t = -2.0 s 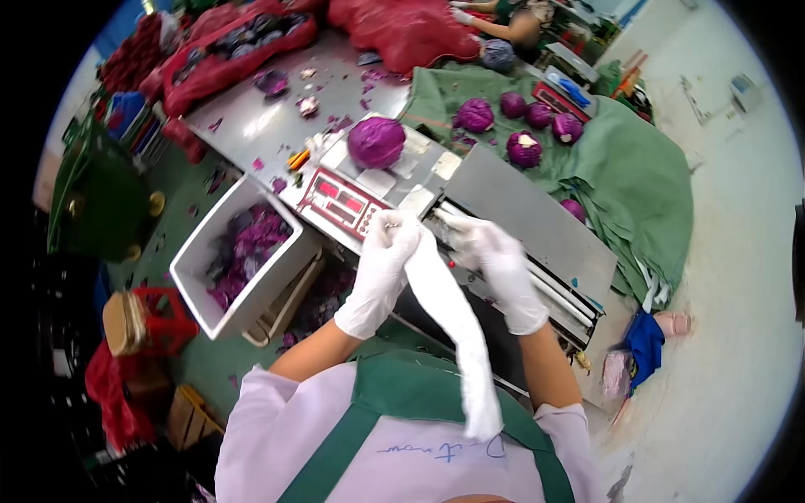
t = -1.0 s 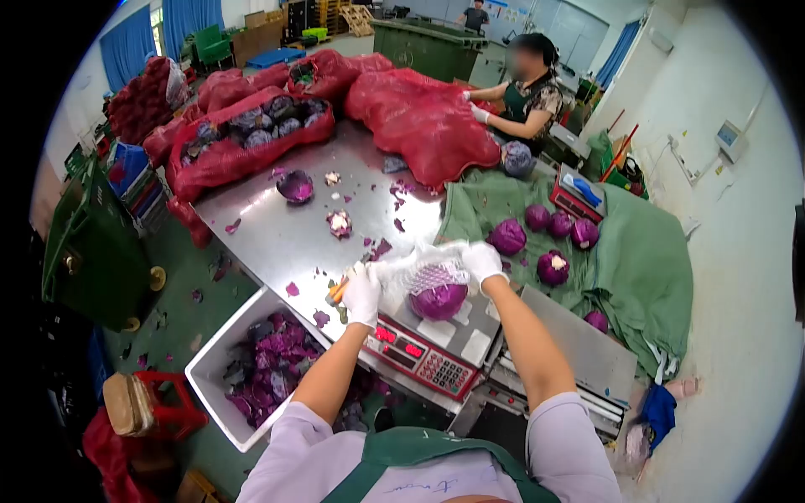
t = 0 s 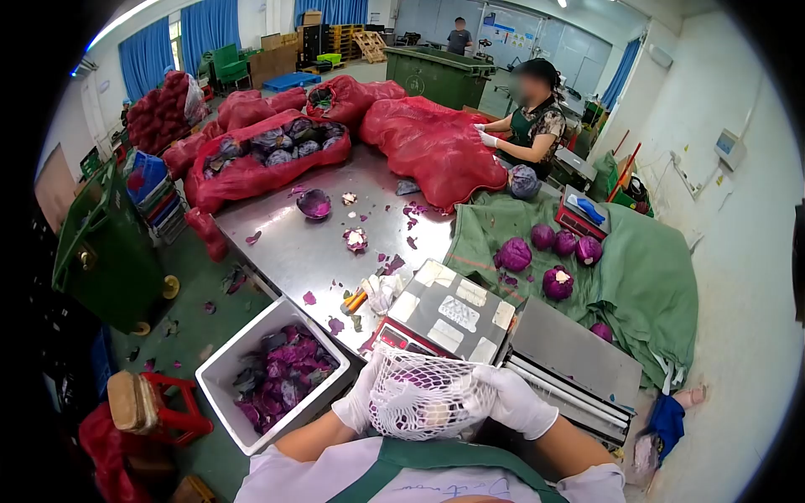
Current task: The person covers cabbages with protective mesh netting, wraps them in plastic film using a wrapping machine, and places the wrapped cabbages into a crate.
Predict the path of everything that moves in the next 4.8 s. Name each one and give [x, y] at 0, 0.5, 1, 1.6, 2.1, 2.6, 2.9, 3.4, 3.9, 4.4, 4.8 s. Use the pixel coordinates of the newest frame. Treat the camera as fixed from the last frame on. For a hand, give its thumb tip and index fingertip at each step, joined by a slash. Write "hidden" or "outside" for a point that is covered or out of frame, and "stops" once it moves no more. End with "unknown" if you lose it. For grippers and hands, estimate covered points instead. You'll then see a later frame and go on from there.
purple cabbage: [415, 392] [472, 439] [583, 484] [578, 488] [578, 488] [575, 491] [572, 491] [572, 491] [586, 460] [618, 358] [611, 354]
white foam mesh sleeve: [425, 395] [471, 435] [570, 477] [568, 480] [568, 481] [567, 484] [564, 484] [565, 484] [579, 454] [617, 355] [610, 354]
left hand: [383, 347]/[423, 357] [459, 402]/[483, 402] [583, 455]/[595, 442] [572, 453]/[589, 457] [568, 457]/[589, 462] [566, 462]/[585, 470] [564, 460]/[582, 466] [567, 460]/[582, 468] [563, 429]/[567, 420] [633, 325]/[631, 331] [613, 325]/[612, 330]
right hand: [475, 372]/[453, 377] [518, 420]/[507, 416] [609, 451]/[578, 459] [612, 455]/[575, 461] [612, 457]/[577, 463] [612, 460]/[575, 465] [609, 460]/[572, 466] [607, 459]/[571, 465] [616, 443]/[588, 447] [646, 349]/[635, 340] [642, 335]/[631, 332]

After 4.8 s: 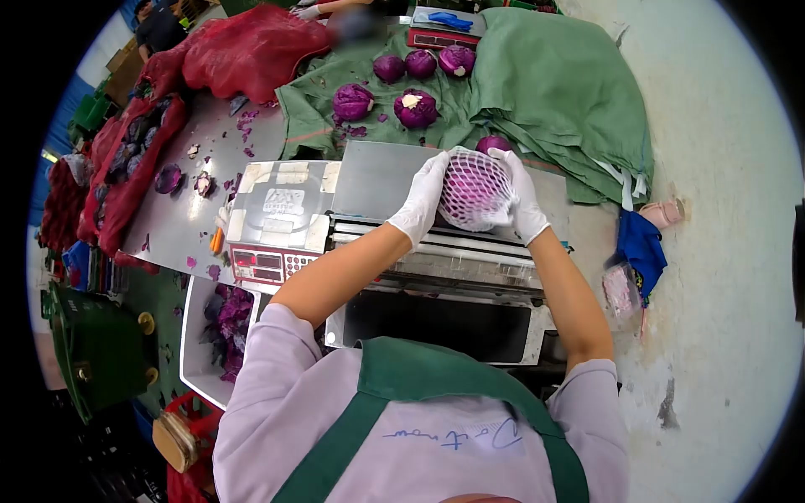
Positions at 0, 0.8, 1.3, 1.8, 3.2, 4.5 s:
purple cabbage: [475, 191] [475, 232] [477, 230] [456, 219] [452, 207] [469, 375]
white foam mesh sleeve: [477, 191] [476, 233] [478, 231] [456, 219] [452, 207] [469, 375]
clear plastic film sheet: hidden hidden hidden hidden [443, 266] [411, 375]
left hand: [442, 154]/[455, 160] [467, 212]/[460, 190] [464, 194]/[465, 191] [419, 207]/[409, 188] [354, 247]/[388, 244] [458, 357]/[475, 351]
right hand: [506, 152]/[488, 152] [489, 237]/[493, 205] [476, 257]/[485, 209] [477, 235]/[486, 187] [523, 253]/[525, 258] [480, 320]/[475, 307]

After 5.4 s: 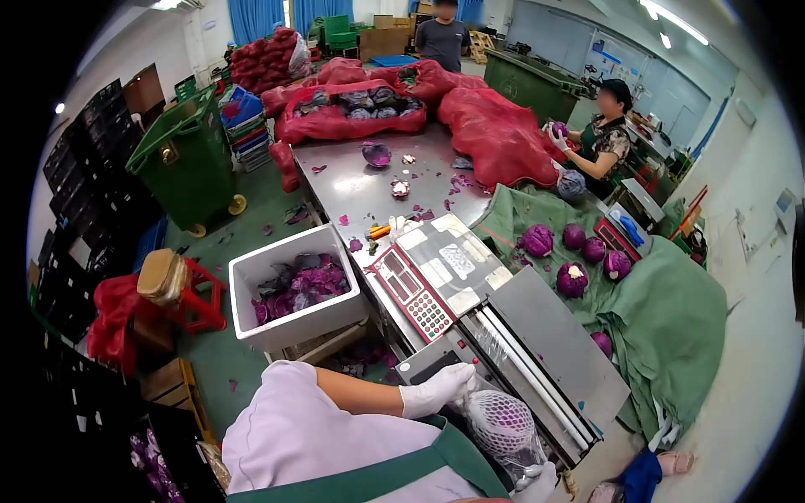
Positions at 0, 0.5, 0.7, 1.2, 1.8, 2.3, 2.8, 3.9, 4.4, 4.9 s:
purple cabbage: [502, 424] [453, 438] [468, 436] [477, 464] outside outside outside outside hidden hidden
white foam mesh sleeve: [502, 424] [453, 438] [468, 436] [476, 466] outside outside outside outside hidden hidden
purple cabbage: [536, 241] [536, 241] [536, 241] [536, 241] [536, 241] [536, 241] [536, 241] [518, 201] [470, 225] [459, 232]
clear plastic film sheet: [507, 434] [451, 438] [465, 435] [475, 463] outside outside outside outside hidden hidden
left hand: [468, 368]/[469, 383] [462, 428]/[461, 428] [492, 424]/[488, 433] [557, 450]/[542, 470] outside outside/[536, 499] [513, 272]/[520, 251] [531, 195]/[526, 183] [487, 227]/[489, 201] [487, 222]/[476, 202]
right hand: [542, 466]/[532, 470] [443, 449]/[452, 436] [495, 437]/[492, 429] [550, 492]/[545, 482] outside outside [536, 475]/[534, 470] [538, 468]/[534, 458] [610, 460]/[608, 459] [657, 421]/[660, 413]

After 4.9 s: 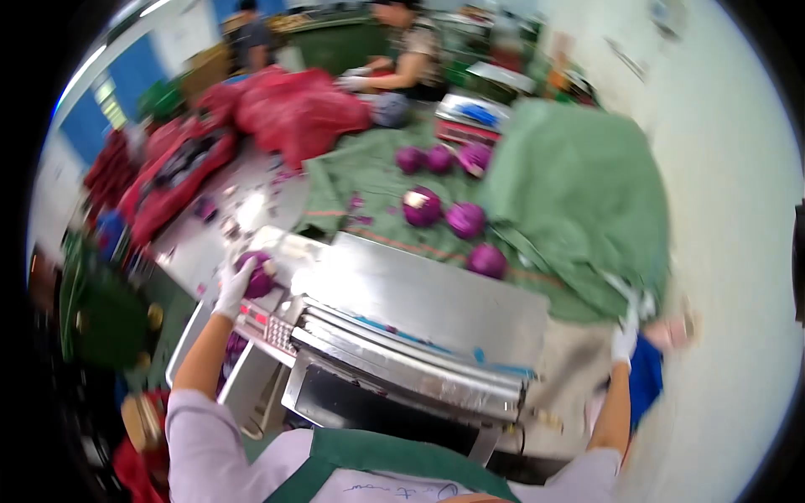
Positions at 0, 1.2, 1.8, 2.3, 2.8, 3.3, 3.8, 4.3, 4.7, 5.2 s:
purple cabbage: [255, 274] [266, 291] [266, 291] [266, 291] [262, 285] [221, 378] [320, 449] [420, 308] [402, 301] [402, 301]
white foam mesh sleeve: hidden [422, 502] [333, 491] [251, 361] [264, 269] [230, 380] [325, 441] [423, 314] [407, 301] [407, 301]
clear plastic film sheet: hidden hidden hidden hidden hidden hidden hidden hidden [394, 347] [369, 341]
left hand: [254, 257]/[242, 242] [355, 489]/[347, 446] [277, 418]/[283, 413] [231, 365]/[244, 370] [241, 280]/[243, 282] [219, 339]/[233, 343] [276, 384]/[287, 370] [405, 281]/[410, 277] [300, 299]/[326, 297] [276, 282]/[288, 282]
right hand: [619, 328]/[620, 316] [380, 467]/[395, 461] [267, 423]/[269, 393] [263, 307]/[261, 313] [278, 264]/[289, 274] [237, 345]/[232, 346] [361, 424]/[337, 417] [449, 285]/[437, 285] [498, 374]/[478, 354] [489, 349]/[489, 353]

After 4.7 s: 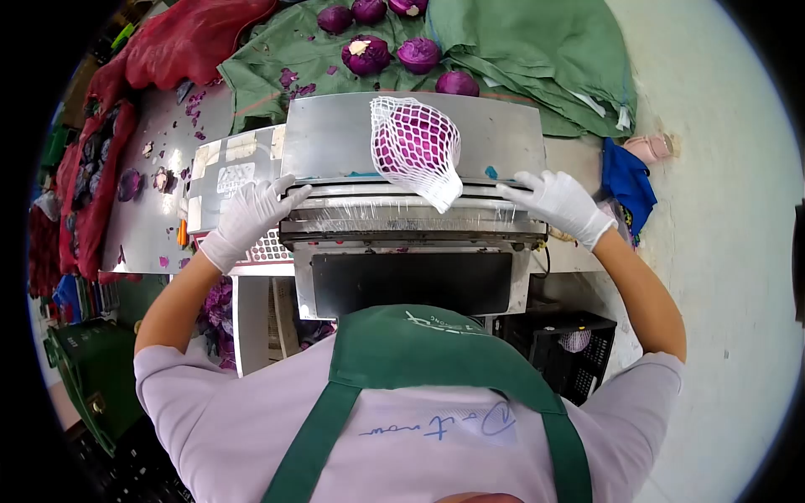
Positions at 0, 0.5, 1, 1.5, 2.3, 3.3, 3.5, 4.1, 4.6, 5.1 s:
purple cabbage: [416, 141] [416, 141] [431, 181] [436, 290] [442, 325] [545, 367] [569, 364] [581, 372] [571, 368] [571, 368]
white foam mesh sleeve: [416, 147] [416, 147] [431, 178] [436, 290] [442, 326] [546, 368] [569, 364] [581, 372] [571, 368] [571, 368]
clear plastic film sheet: [409, 211] [408, 195] [426, 186] [422, 261] [441, 324] [542, 365] [568, 363] [581, 371] [571, 368] [571, 368]
left hand: [278, 204]/[309, 185] [249, 177]/[265, 172] [414, 171]/[408, 142] [385, 321]/[386, 307] [437, 344]/[442, 334] [606, 396]/[599, 377] [616, 389]/[608, 383] [561, 371]/[558, 347] [438, 74]/[437, 47] [477, 63]/[462, 61]
right hand: [535, 205]/[509, 188] [564, 158]/[566, 163] [451, 208]/[448, 159] [488, 302]/[467, 309] [451, 327]/[439, 323] [599, 385]/[586, 369] [608, 385]/[605, 370] [605, 352]/[613, 347] [544, 277]/[541, 276] [545, 265]/[541, 263]

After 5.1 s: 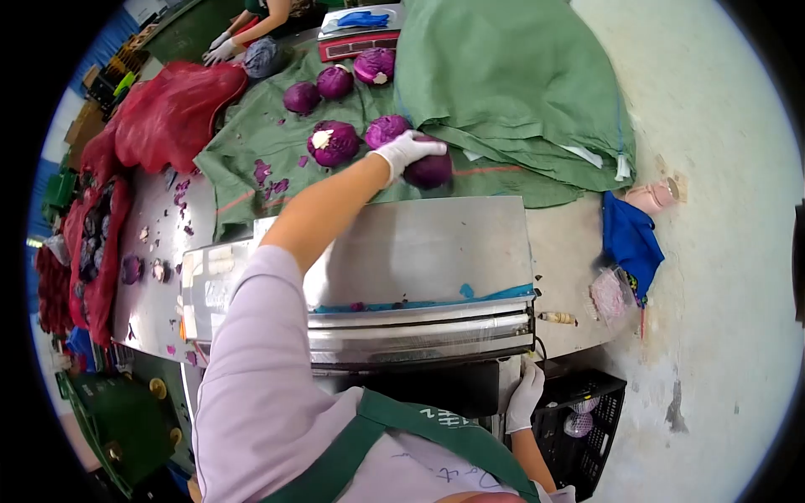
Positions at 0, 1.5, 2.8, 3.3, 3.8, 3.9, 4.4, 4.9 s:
purple cabbage: [428, 165] [202, 375] [398, 298] [359, 273] [378, 278] [378, 278] [369, 294] [382, 313]
left hand: [444, 147]/[431, 140] [137, 397]/[135, 383] [386, 354]/[401, 279] [314, 295]/[318, 260] [345, 273]/[355, 253] [337, 280]/[351, 262] [325, 316]/[326, 304] [346, 332]/[346, 322]
right hand: [530, 367]/[527, 363] [530, 403]/[529, 393] [418, 298]/[425, 259] [388, 311]/[388, 277] [419, 330]/[424, 300] [415, 335]/[420, 290] [378, 363]/[364, 299] [379, 352]/[400, 280]

